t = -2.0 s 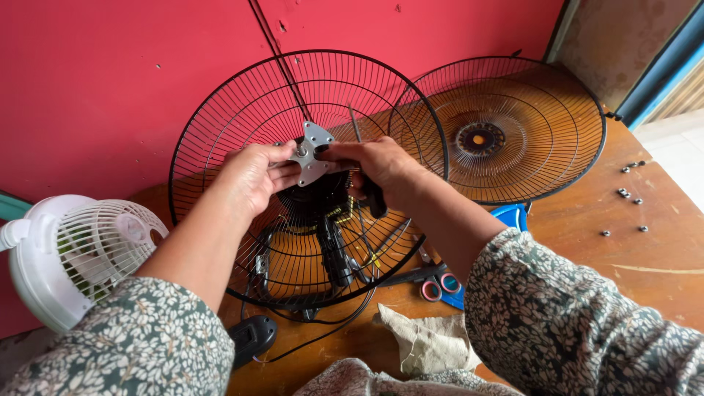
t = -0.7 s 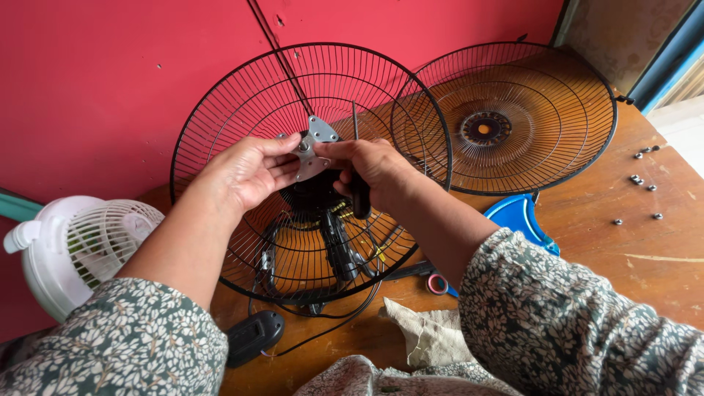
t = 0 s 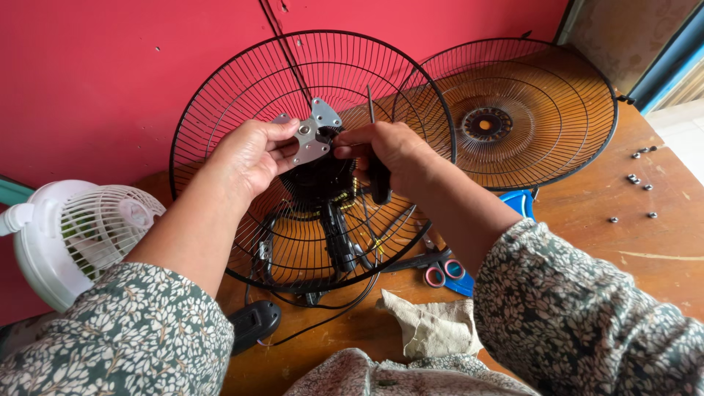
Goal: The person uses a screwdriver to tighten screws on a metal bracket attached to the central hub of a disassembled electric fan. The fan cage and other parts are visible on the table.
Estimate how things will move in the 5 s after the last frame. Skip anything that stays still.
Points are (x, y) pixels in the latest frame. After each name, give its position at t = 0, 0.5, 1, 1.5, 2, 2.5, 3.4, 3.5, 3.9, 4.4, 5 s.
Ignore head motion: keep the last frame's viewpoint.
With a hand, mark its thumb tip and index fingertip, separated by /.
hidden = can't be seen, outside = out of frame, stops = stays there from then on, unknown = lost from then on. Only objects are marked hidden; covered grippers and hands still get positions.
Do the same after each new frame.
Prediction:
black-handled screwdriver: (376, 154) (359, 158) (403, 151) (376, 153) (370, 151) (371, 152) (370, 137) (373, 135) (367, 135) (376, 144) (371, 137)
silver three-armed metal bracket: (306, 132) (307, 137) (299, 134) (295, 137) stops
left hand: (292, 126)/(296, 125) (299, 121)/(299, 128) (293, 123)/(295, 124) (287, 124)/(293, 125) (283, 122)/(285, 123) (275, 119)/(286, 125) (280, 120)/(283, 123) (280, 119)/(284, 122) (281, 121)/(286, 121) (289, 125)/(291, 126) (290, 119)/(293, 123)
right hand: (345, 135)/(342, 143) (323, 138)/(329, 146) (401, 173)/(386, 157) (376, 170)/(369, 149) (368, 163)/(362, 146) (371, 163)/(363, 150) (373, 137)/(359, 130) (374, 148)/(358, 129) (370, 150)/(375, 132) (372, 138)/(378, 137) (364, 149)/(372, 125)

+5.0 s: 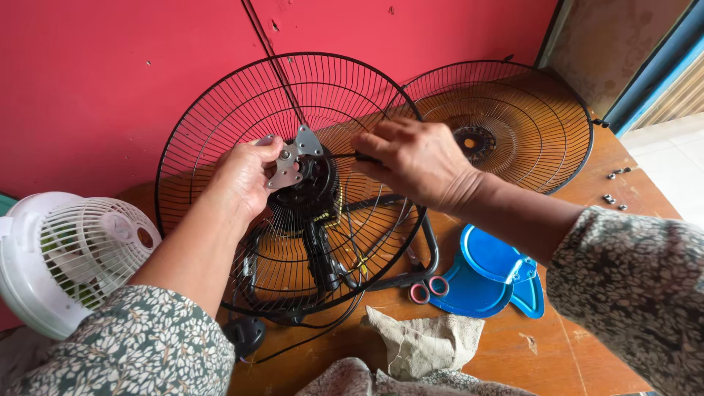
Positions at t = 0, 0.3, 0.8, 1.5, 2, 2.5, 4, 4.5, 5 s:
black-handled screwdriver: (360, 155) (361, 160) (362, 167) (361, 157) (366, 174) (364, 168) (364, 150) (358, 151) (358, 160)
right hand: (353, 167)/(361, 144) (353, 168)/(367, 161) (345, 159)/(364, 179) (356, 172)/(362, 156) (355, 178)/(370, 174) (363, 183)/(370, 163) (348, 163)/(357, 145) (360, 164)/(367, 146) (344, 160)/(349, 173)

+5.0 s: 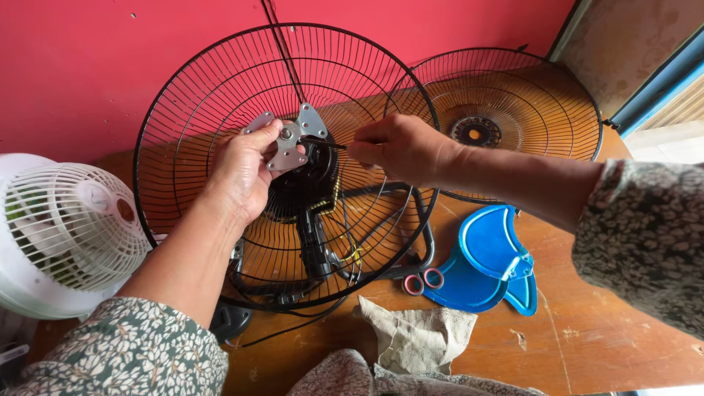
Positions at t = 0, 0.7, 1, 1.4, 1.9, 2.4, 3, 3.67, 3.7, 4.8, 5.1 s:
black-handled screwdriver: (356, 148) (368, 154) (363, 156) (368, 155) (366, 157) (356, 171) (363, 157) (358, 161) (358, 161) (356, 157) (351, 163)
left hand: (274, 123)/(283, 126) (272, 104)/(282, 115) (283, 123)/(271, 120) (288, 115)/(280, 123) (282, 120)/(279, 117) (273, 119)/(275, 121) (272, 117)/(279, 119) (273, 119)/(274, 116) (272, 119)/(273, 116) (281, 125)/(282, 125) (282, 122)/(285, 125)
right hand: (342, 148)/(346, 162) (352, 145)/(360, 170) (355, 169)/(363, 173) (368, 173)/(373, 157) (364, 174)/(367, 156) (347, 185)/(353, 170) (356, 174)/(365, 155) (350, 177)/(357, 162) (349, 177)/(357, 162) (350, 161)/(362, 166) (346, 159)/(365, 186)

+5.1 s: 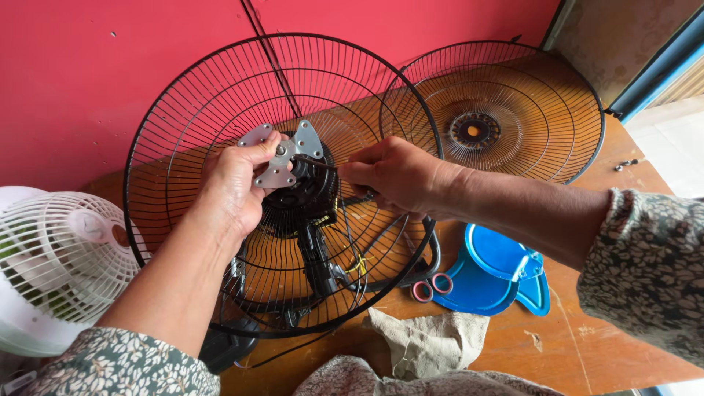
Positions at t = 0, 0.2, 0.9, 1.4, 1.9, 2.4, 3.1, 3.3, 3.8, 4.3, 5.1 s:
black-handled screwdriver: (348, 173) (352, 176) (358, 164) (363, 170) (365, 166) (365, 163) (364, 161) (363, 159) (362, 157) (360, 156) (352, 159)
left hand: (275, 135)/(278, 137) (275, 133)/(276, 135) (269, 121)/(267, 138) (276, 139)/(275, 135) (272, 140)/(273, 136) (273, 136)/(271, 140) (269, 138)/(268, 137) (267, 138)/(267, 138) (250, 128)/(266, 135) (235, 116)/(268, 136) (275, 141)/(270, 136)
right hand: (343, 170)/(364, 195) (340, 170)/(361, 193) (353, 182)/(355, 160) (356, 187)/(364, 170) (357, 182)/(366, 165) (356, 181)/(364, 161) (359, 175)/(356, 161) (359, 180)/(354, 153) (359, 178)/(356, 153) (359, 177)/(354, 155) (355, 173)/(349, 152)

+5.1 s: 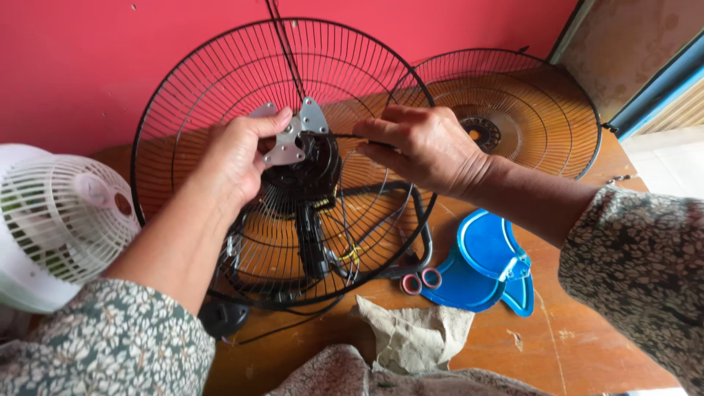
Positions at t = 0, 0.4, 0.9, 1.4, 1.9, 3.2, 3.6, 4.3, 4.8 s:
black-handled screwdriver: (361, 136) (360, 134) (367, 146) (350, 138) (350, 154) (355, 145) (351, 165) (351, 138) (351, 142)
silver three-armed metal bracket: (288, 130) (288, 128) (289, 130) (276, 131) (277, 135) (278, 135) (277, 138) stops
left hand: (288, 114)/(283, 110) (286, 110)/(281, 110) (286, 112)/(283, 114) (280, 95)/(271, 106) (283, 109)/(279, 110) (283, 109)/(281, 111) (281, 110)/(279, 110) (270, 112)/(268, 116) (271, 113)/(267, 119)
right hand: (363, 149)/(359, 130) (358, 144)/(361, 138) (356, 141)/(354, 163) (358, 152)/(364, 142) (341, 153)/(350, 165) (337, 146)/(356, 155) (336, 152)/(345, 171) (348, 147)/(358, 134) (338, 142)/(361, 161)

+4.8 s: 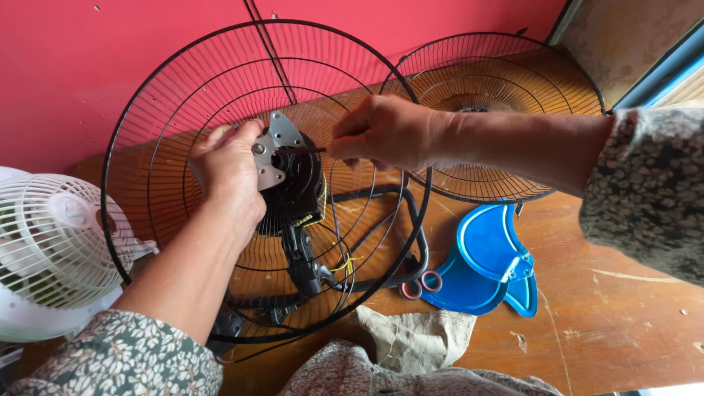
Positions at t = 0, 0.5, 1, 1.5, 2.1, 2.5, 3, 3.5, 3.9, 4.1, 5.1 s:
black-handled screwdriver: (341, 150) (343, 141) (340, 145) (339, 154) (362, 128) (349, 134) (345, 134) (346, 138) (391, 107) (402, 103) (345, 161)
silver three-armed metal bracket: (261, 148) (260, 141) (262, 147) (256, 146) (268, 140) (267, 139) (271, 136) (270, 138) (269, 136) (269, 137) (265, 140)
right hand: (327, 151)/(352, 169) (349, 157)/(352, 140) (339, 152)/(350, 141) (333, 156)/(355, 171) (348, 148)/(364, 154) (333, 153)/(343, 156) (332, 154)/(340, 153) (336, 157)/(345, 153) (394, 133)/(399, 97) (399, 114)/(412, 86) (345, 172)/(353, 163)

